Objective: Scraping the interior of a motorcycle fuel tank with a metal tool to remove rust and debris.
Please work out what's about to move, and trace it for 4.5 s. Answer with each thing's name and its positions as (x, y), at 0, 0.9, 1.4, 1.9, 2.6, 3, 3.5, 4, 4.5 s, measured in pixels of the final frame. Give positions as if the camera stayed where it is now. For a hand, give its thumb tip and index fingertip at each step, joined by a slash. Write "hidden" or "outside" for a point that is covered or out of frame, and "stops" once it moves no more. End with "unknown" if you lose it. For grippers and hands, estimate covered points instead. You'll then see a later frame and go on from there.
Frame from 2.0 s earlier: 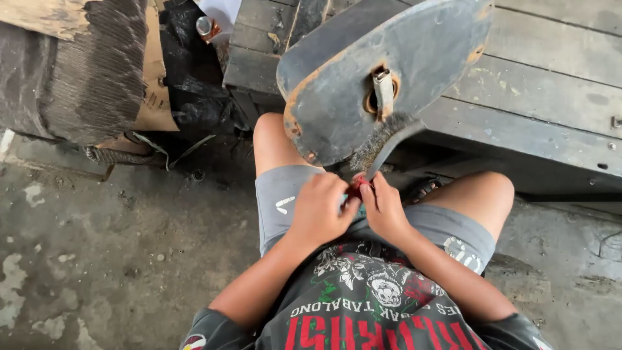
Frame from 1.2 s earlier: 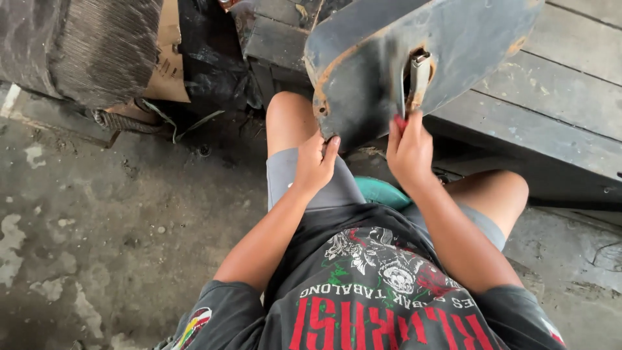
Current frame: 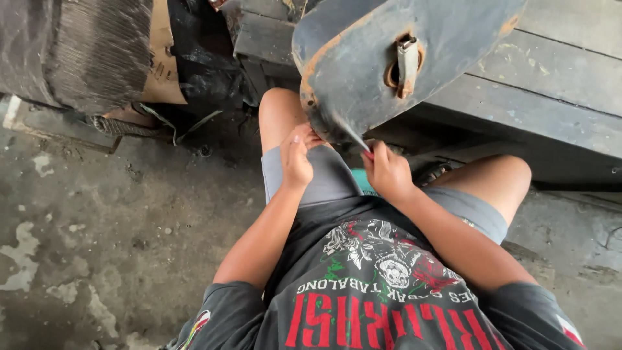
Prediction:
wire brush with red handle: (350, 134) (360, 137) (370, 153) (365, 138) (368, 153) (380, 153) (364, 141) (368, 153) (375, 160)
left hand: (296, 135)/(318, 131) (308, 131)/(337, 130) (329, 137)/(353, 131) (321, 135)/(350, 137) (316, 134)/(343, 132) (324, 136)/(349, 140) (324, 136)/(349, 138) (322, 133)/(351, 139) (320, 132)/(352, 140)
right hand: (363, 154)/(372, 152) (368, 160)/(375, 153) (377, 170)/(384, 160) (376, 156)/(389, 157) (379, 169)/(387, 166) (389, 162)/(394, 160) (374, 157)/(382, 152) (377, 165)/(388, 165) (385, 166)/(392, 165)

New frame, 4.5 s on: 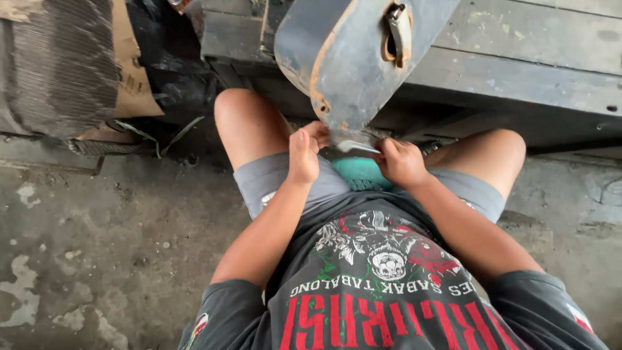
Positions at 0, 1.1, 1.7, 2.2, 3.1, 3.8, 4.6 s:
wire brush with red handle: (362, 148) (367, 144) (356, 129) (355, 116) (379, 148) (357, 125) (375, 150)
left hand: (300, 127)/(334, 131) (313, 129)/(344, 137) (317, 142)/(344, 132) (318, 139)/(350, 138) (326, 135)/(353, 140) (317, 126)/(346, 133) (314, 139)/(346, 129)
right hand: (373, 152)/(379, 150) (375, 158)/(388, 149) (363, 151)/(375, 144) (357, 137)/(367, 137) (384, 166)/(393, 163) (364, 143)/(373, 140) (386, 170)/(396, 167)

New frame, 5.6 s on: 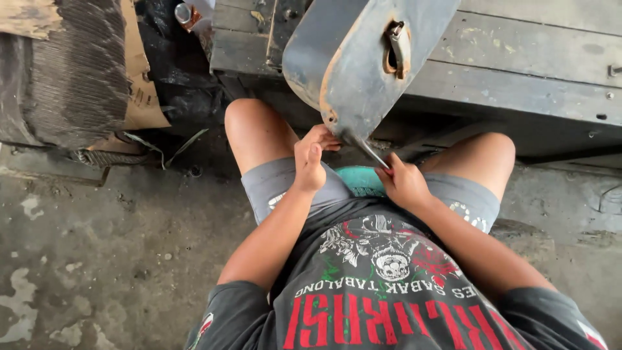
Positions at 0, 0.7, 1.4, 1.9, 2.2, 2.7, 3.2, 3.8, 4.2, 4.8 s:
wire brush with red handle: (370, 153) (354, 143) (365, 153) (384, 147) (378, 146) (371, 148) (391, 133) (387, 127) (380, 146) (390, 128)
left hand: (315, 143)/(338, 134) (301, 136)/(336, 133) (303, 133)/(336, 134) (302, 133)/(338, 136) (304, 131)/(337, 135) (308, 131)/(337, 139) (321, 133)/(340, 140) (319, 140)/(334, 146) (320, 140)/(335, 150) (321, 137)/(337, 152)
right hand: (377, 172)/(387, 169) (364, 159)/(374, 156) (371, 159)/(383, 153) (391, 155)/(400, 151) (386, 149)/(391, 145) (382, 150)/(383, 148) (397, 138)/(398, 136) (389, 138)/(394, 138) (385, 152)/(387, 146) (392, 137)/(396, 135)

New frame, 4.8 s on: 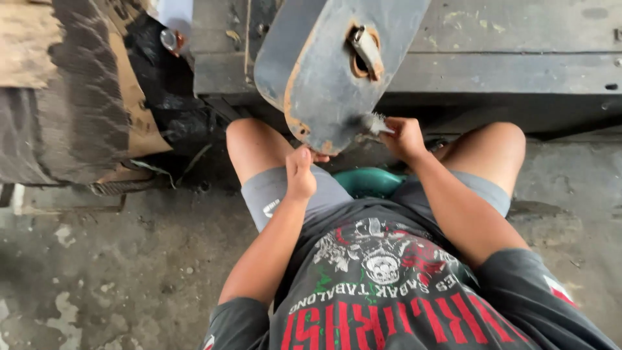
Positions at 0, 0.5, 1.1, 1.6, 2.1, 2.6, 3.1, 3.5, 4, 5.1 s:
wire brush with red handle: (381, 126) (380, 126) (380, 125) (402, 118) (382, 125) (362, 150) (368, 150) (358, 157) (379, 151) (351, 141)
left hand: (306, 147)/(325, 160) (320, 151)/(327, 162) (332, 148)/(325, 169) (334, 150)/(327, 167) (334, 149)/(331, 164) (317, 151)/(319, 170) (312, 161)/(329, 149) (299, 151)/(327, 144) (310, 155)/(346, 148) (315, 133)/(326, 95)
right hand: (385, 134)/(388, 133) (382, 135)/(386, 137) (376, 135)/(383, 143) (386, 126)/(394, 137) (372, 138)/(385, 149) (371, 152)/(374, 148) (383, 151)/(385, 148) (374, 160)/(383, 157) (389, 162)/(398, 160) (372, 166)/(386, 164)

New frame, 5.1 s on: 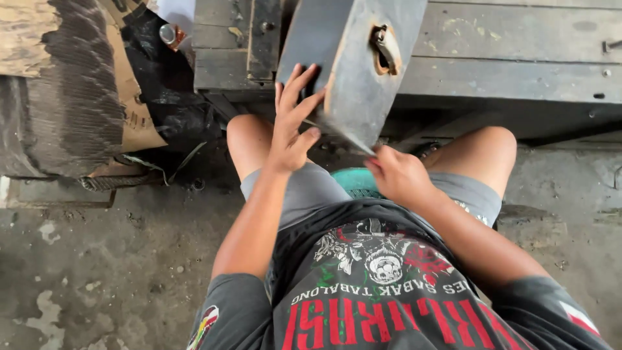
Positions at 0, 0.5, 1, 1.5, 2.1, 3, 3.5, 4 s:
wire brush with red handle: (350, 139) (352, 145) (355, 143) (364, 147) (359, 147) (362, 150) (348, 142) (353, 128)
left hand: (317, 128)/(328, 91) (318, 151)/(327, 136) (322, 153)/(331, 138) (322, 153)/(333, 137) (321, 151)/(333, 138) (322, 151)/(333, 142) (322, 149)/(334, 144) (313, 150)/(333, 141)
right hand: (370, 164)/(383, 162) (366, 164)/(371, 160) (367, 163)/(374, 161) (377, 168)/(385, 166) (374, 169)/(383, 171) (376, 165)/(380, 164) (358, 158)/(370, 160) (362, 148)/(370, 146)

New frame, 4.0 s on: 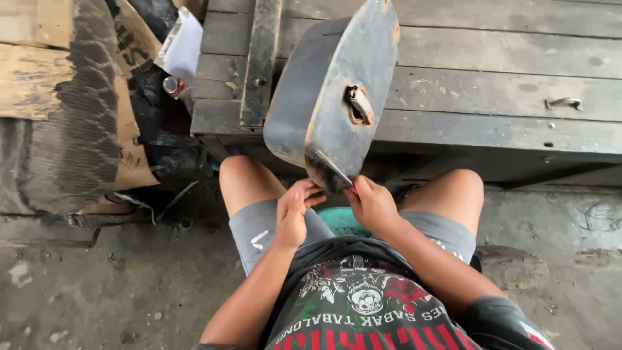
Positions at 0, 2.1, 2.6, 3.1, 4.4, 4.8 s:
wire brush with red handle: (336, 171) (333, 179) (335, 182) (334, 187) (335, 151) (346, 145)
right hand: (345, 189)/(351, 187) (342, 201)/(349, 200) (348, 198)/(354, 196) (350, 202)/(360, 204) (346, 168)/(356, 173) (350, 175)/(358, 176)

